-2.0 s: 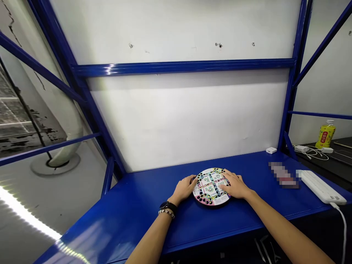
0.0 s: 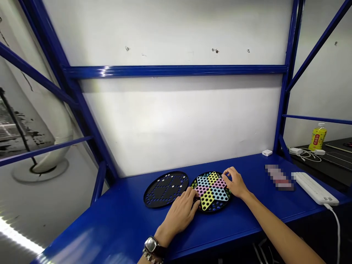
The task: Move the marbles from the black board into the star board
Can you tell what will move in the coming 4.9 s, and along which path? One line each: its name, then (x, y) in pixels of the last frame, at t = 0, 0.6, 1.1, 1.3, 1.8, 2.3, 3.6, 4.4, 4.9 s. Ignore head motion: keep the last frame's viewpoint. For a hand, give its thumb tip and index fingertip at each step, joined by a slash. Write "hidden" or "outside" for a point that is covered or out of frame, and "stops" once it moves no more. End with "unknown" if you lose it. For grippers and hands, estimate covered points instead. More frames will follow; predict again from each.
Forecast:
left hand: (199, 200)/(199, 200) (201, 202)/(201, 203) (198, 201)/(199, 201) (200, 200)/(199, 205) (201, 201)/(200, 208) (201, 201)/(199, 208) (180, 187)/(180, 188) (202, 205)/(201, 207) (202, 208)/(201, 210)

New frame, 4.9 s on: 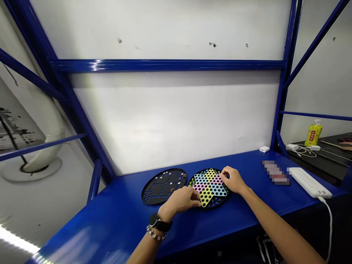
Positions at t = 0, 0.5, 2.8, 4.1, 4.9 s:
bunch of red glass marbles: hidden hidden hidden (191, 197) (176, 185)
left hand: (199, 204)/(199, 206) (196, 204)/(198, 204) (195, 208)/(197, 206) (192, 198)/(191, 199) (176, 182)/(177, 181)
right hand: (221, 174)/(224, 179) (221, 174)/(224, 179) (194, 200)/(190, 201) (195, 190)/(193, 191) (215, 162)/(212, 163)

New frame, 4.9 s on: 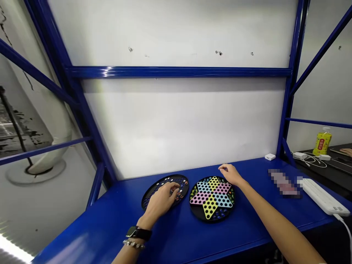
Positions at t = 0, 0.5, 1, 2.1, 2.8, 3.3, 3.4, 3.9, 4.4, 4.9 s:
left hand: (178, 189)/(180, 187) (199, 186)/(195, 186) unknown
right hand: (220, 169)/(216, 170) (222, 173)/(222, 177) (222, 174)/(223, 178) (223, 176)/(224, 180) (224, 174)/(224, 180) (224, 175)/(220, 179) (224, 175)/(220, 179) (223, 174)/(222, 181) stops

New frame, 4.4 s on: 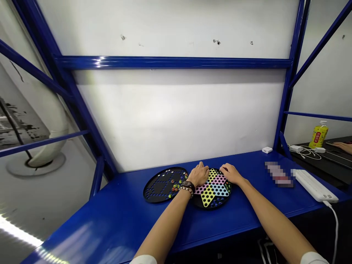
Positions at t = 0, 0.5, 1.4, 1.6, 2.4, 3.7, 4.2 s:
left hand: (208, 169)/(207, 173) (209, 169)/(207, 176) (191, 167)/(191, 170) (203, 169)/(206, 169) (206, 170)/(203, 176) (209, 170)/(205, 173) (208, 169)/(206, 175)

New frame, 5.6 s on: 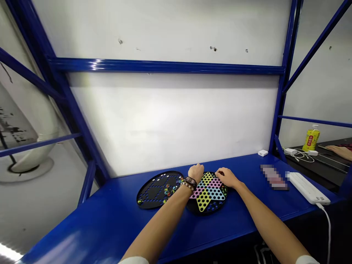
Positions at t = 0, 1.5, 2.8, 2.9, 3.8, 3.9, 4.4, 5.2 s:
handful of pale glass marbles: hidden hidden hidden hidden hidden hidden (219, 178) (223, 169)
right hand: (215, 173)/(216, 177) (215, 174)/(216, 179) (213, 175)/(215, 178) (214, 175)/(215, 179) (214, 176)/(219, 184) (213, 176)/(219, 184) (215, 176)/(220, 182) (220, 159)/(223, 165)

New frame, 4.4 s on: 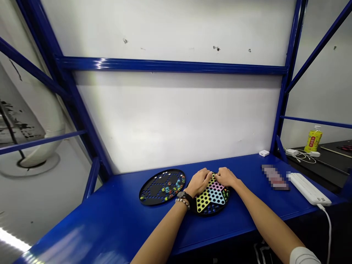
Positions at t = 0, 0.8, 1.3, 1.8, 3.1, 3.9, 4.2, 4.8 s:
handful of pale glass marbles: (219, 177) (224, 168) (171, 183) (180, 180) stops
bunch of dark blue glass marbles: (212, 209) (212, 209) hidden hidden (211, 206) (186, 189) (166, 186) hidden
left hand: (212, 171)/(211, 180) (214, 164)/(216, 163) (155, 162)/(160, 162) (168, 164)/(171, 163) (219, 215)/(215, 215) (195, 178)/(190, 191) (171, 178)/(167, 186) (219, 211)/(220, 208)
right hand: (216, 175)/(221, 181) (221, 158)/(224, 165) (170, 180)/(171, 185) (184, 179)/(184, 177) (226, 195)/(225, 198) (225, 198)/(225, 200) stops

